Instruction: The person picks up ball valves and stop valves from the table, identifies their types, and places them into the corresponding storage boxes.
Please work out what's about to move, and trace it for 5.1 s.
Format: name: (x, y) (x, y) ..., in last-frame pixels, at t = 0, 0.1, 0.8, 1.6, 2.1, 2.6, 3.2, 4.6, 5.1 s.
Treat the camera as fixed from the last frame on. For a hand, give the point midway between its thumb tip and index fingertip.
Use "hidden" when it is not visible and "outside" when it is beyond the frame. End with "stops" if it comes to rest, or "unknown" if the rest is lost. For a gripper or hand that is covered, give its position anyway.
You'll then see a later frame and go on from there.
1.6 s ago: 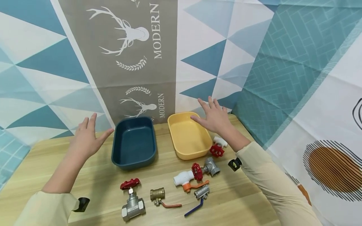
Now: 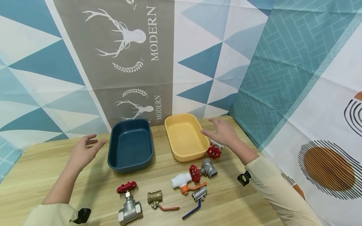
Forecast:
left hand: (94, 138) (95, 138) (98, 142) (100, 146) (100, 147) (100, 147) (101, 148) stops
right hand: (203, 125) (203, 126) (208, 132) (213, 137) (215, 140) (216, 141) (216, 141) (212, 145) (211, 145)

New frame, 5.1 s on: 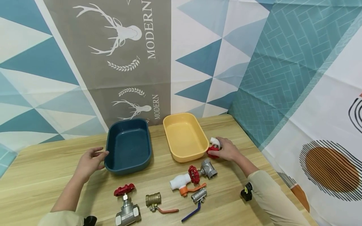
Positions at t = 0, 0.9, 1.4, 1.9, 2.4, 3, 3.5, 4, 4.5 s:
white plastic stop valve with red handwheel: (214, 147) (214, 147) (215, 147) (216, 145) (217, 143) (218, 140) (217, 139) (214, 137) (210, 135)
right hand: (210, 145) (210, 145) (210, 145) (212, 143) (213, 141) (214, 138) (212, 137) (209, 134) (205, 132)

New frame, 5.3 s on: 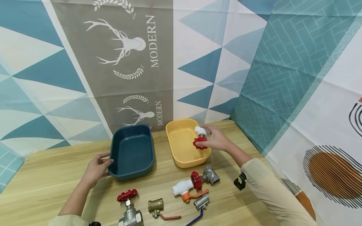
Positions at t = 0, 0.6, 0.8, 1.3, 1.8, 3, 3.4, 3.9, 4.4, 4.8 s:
white plastic stop valve with red handwheel: (201, 138) (194, 137) (192, 137) (189, 136) (184, 136) (175, 138) (171, 138) (167, 139) (163, 139) (161, 140)
right hand: (195, 135) (188, 134) (187, 134) (183, 135) (178, 134) (169, 136) (165, 137) (160, 138) (157, 138) (155, 138)

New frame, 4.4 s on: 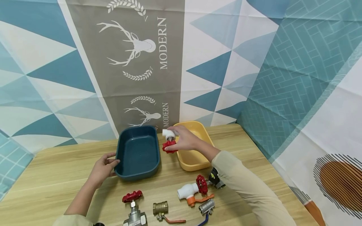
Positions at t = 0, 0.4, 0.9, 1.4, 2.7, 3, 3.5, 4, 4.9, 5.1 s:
white plastic stop valve with red handwheel: (169, 141) (167, 141) (165, 142) (163, 142) (158, 143) (157, 143) (154, 142) (152, 143) (150, 143) (149, 143)
right hand: (163, 140) (161, 140) (158, 141) (155, 142) (151, 142) (150, 142) (147, 142) (145, 142) (142, 142) (142, 142)

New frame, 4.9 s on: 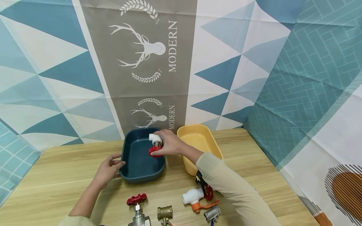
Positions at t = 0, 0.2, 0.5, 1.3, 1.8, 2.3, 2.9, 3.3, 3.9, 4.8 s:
white plastic stop valve with red handwheel: (156, 145) (155, 145) (154, 144) (150, 145) (148, 146) (147, 146) (145, 145) (143, 145) stops
right hand: (148, 144) (148, 144) (147, 144) (143, 145) (142, 145) (140, 145) (138, 145) (137, 145) stops

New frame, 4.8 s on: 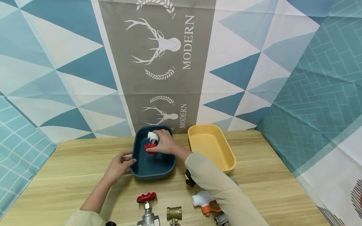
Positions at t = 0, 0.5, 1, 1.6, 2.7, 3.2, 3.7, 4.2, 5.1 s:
white plastic stop valve with red handwheel: (152, 143) (152, 143) (151, 143) (149, 145) (147, 148) (146, 149) (146, 150) stops
right hand: (145, 141) (145, 141) (144, 142) (142, 144) (140, 146) (140, 147) (140, 149) (140, 149) (141, 145)

